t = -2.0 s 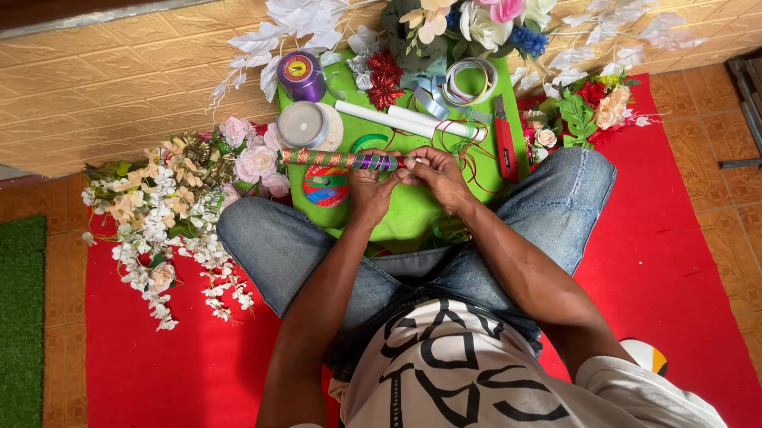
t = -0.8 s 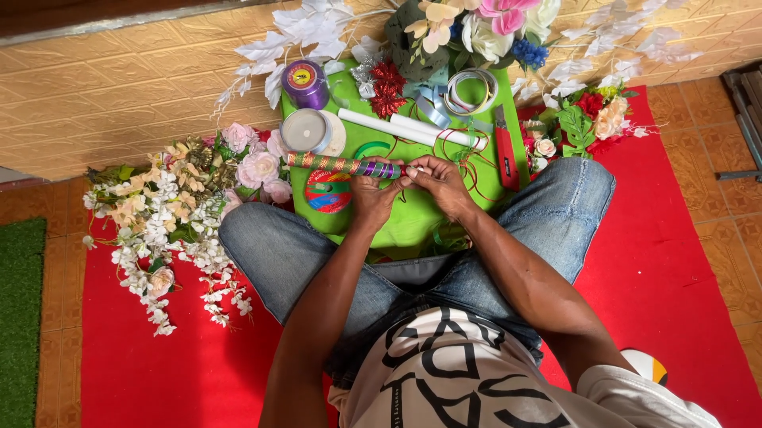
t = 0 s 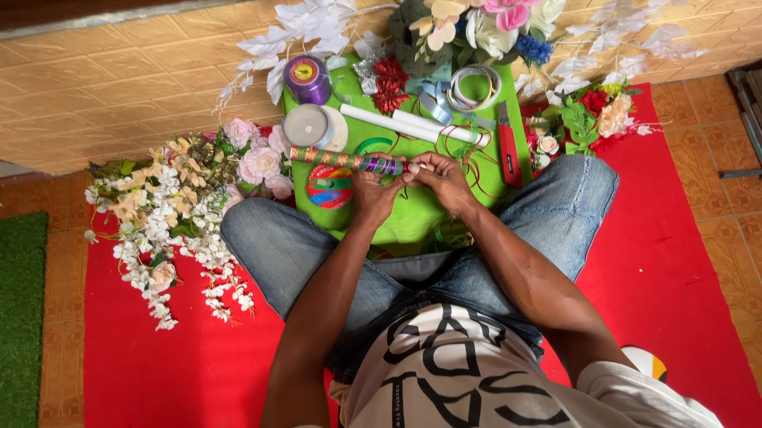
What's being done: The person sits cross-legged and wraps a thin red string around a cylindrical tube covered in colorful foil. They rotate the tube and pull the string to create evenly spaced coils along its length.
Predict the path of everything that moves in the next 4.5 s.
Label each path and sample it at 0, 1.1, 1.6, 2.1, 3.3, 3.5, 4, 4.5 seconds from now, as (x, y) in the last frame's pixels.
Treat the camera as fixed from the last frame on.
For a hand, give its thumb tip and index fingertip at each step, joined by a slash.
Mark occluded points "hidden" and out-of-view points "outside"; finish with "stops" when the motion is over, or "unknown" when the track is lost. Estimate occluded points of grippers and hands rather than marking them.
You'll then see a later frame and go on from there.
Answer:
colorful foil-wrapped tube: (354, 162) (366, 155) (358, 184) (362, 203) (363, 208) (363, 204) (360, 181) (355, 179)
left hand: (414, 173)/(392, 158) (410, 188)/(401, 174) (406, 193)/(413, 159) (407, 196)/(413, 175) (405, 196)/(406, 180) (403, 192)/(405, 176) (398, 162)/(396, 146) (394, 170)/(393, 150)
right hand: (409, 168)/(408, 163) (417, 161)/(421, 153) (411, 177)/(411, 166) (406, 188)/(404, 179) (415, 172)/(414, 173) (417, 169)/(418, 171) (410, 170)/(404, 172) (408, 182)/(402, 183)

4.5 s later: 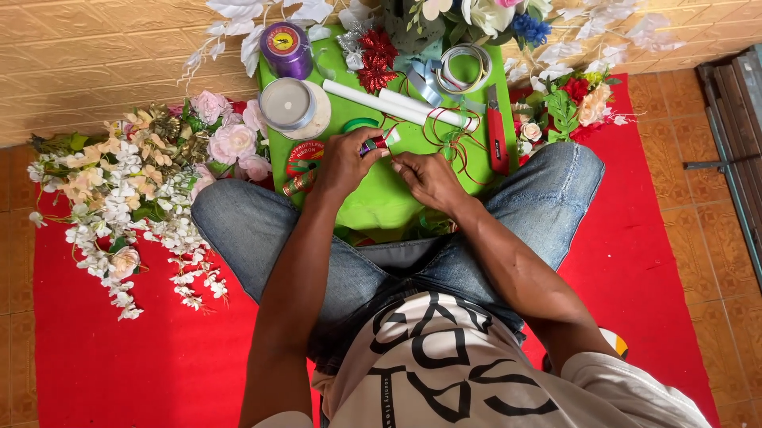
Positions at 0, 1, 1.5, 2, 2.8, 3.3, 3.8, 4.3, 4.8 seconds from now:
colorful foil-wrapped tube: (342, 162) (356, 169) (362, 171) (372, 182) (375, 175) (379, 191) (369, 179) (377, 198) (379, 201)
thin red string: (446, 137) (437, 127) (431, 132) (441, 120) (446, 122) (446, 118) (437, 123) (444, 125) (443, 127)
left hand: (383, 152)/(383, 131) (375, 135)/(368, 121) (366, 129)/(367, 121) (401, 154)/(394, 137) (406, 157)/(392, 134) (410, 173)/(400, 154) (389, 141)/(382, 132) (410, 172)/(400, 157) (414, 179)/(407, 160)
right hand: (399, 166)/(392, 167) (425, 140)/(424, 148) (421, 148)/(419, 155) (429, 129)/(422, 121) (429, 129)/(416, 125) (464, 106)/(418, 114) (430, 129)/(425, 124) (436, 122)/(403, 134) (432, 125)/(409, 142)

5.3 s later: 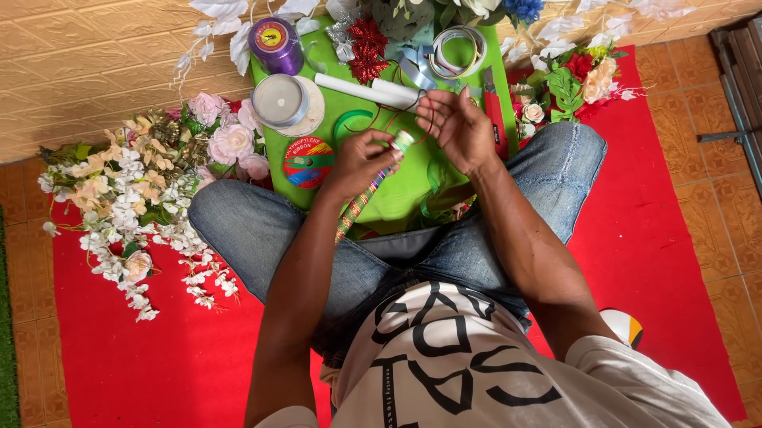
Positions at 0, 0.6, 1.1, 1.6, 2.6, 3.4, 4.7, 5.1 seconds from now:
colorful foil-wrapped tube: (370, 188) (370, 181) (373, 187) (367, 161) (344, 110) (367, 97) (326, 101) (335, 100)
thin red string: (429, 124) (432, 116) (436, 115) (440, 110) (444, 124) (446, 122) (442, 128) (440, 125)
left hand: (404, 156)/(397, 139) (397, 146)/(385, 128) (404, 160)/(388, 131) (395, 142)/(375, 121) (394, 143)/(386, 133) (393, 146)/(390, 126) (370, 133)/(360, 112) (378, 138)/(369, 115)
right hand: (467, 87)/(429, 93) (423, 119)/(417, 136) (401, 138)/(400, 131) (405, 133)/(414, 120) (401, 139)/(404, 136) (405, 134)/(405, 122) (399, 156)/(392, 149) (404, 140)/(400, 141)

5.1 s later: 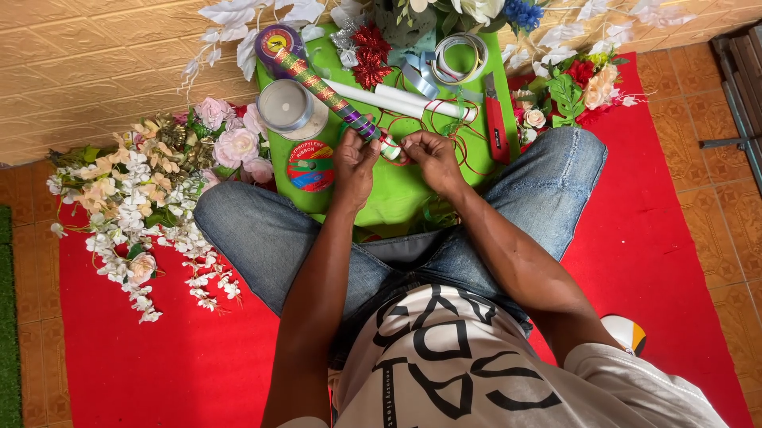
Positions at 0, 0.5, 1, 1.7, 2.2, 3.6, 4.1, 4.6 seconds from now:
colorful foil-wrapped tube: (337, 103) (345, 102) (350, 100) (342, 106) (346, 102) (343, 115) (356, 123) (355, 125)
left hand: (379, 141)/(370, 118) (385, 143)/(379, 127) (385, 143)/(379, 127) (383, 141)/(378, 123) (369, 136)/(377, 123) (373, 142)/(373, 131) (382, 153)/(382, 147) (382, 153)/(382, 150)
right hand: (405, 143)/(401, 144) (407, 137)/(401, 146) (415, 131)/(400, 143) (397, 149)/(393, 150) (399, 146)/(394, 150) (403, 145)/(402, 146) (409, 144)/(409, 137) (393, 158)/(393, 141)

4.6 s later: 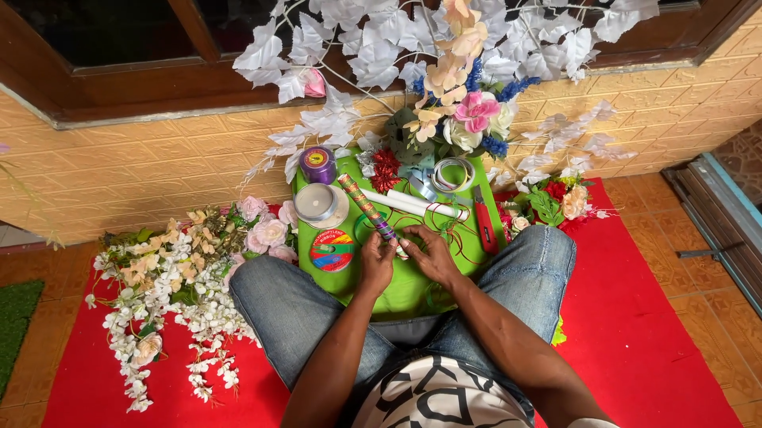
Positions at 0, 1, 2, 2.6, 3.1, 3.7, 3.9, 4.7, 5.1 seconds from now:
colorful foil-wrapped tube: (373, 216) (359, 210) (354, 210) (350, 214) (349, 212) (352, 210) (352, 211) (365, 214) (365, 214)
left hand: (394, 239)/(394, 237) (387, 232)/(386, 223) (383, 228)/(382, 216) (382, 228)/(378, 217) (382, 228)/(379, 219) (384, 228)/(381, 218) (384, 227)/(381, 218) (393, 234)/(392, 227) (391, 234)/(390, 226)
right hand: (403, 242)/(402, 230) (404, 236)/(396, 231) (399, 241)/(399, 231) (402, 240)/(403, 228) (405, 234)/(406, 235) (403, 235)/(404, 237) (403, 235)/(404, 238) (411, 227)/(407, 236) (412, 226)/(408, 233)

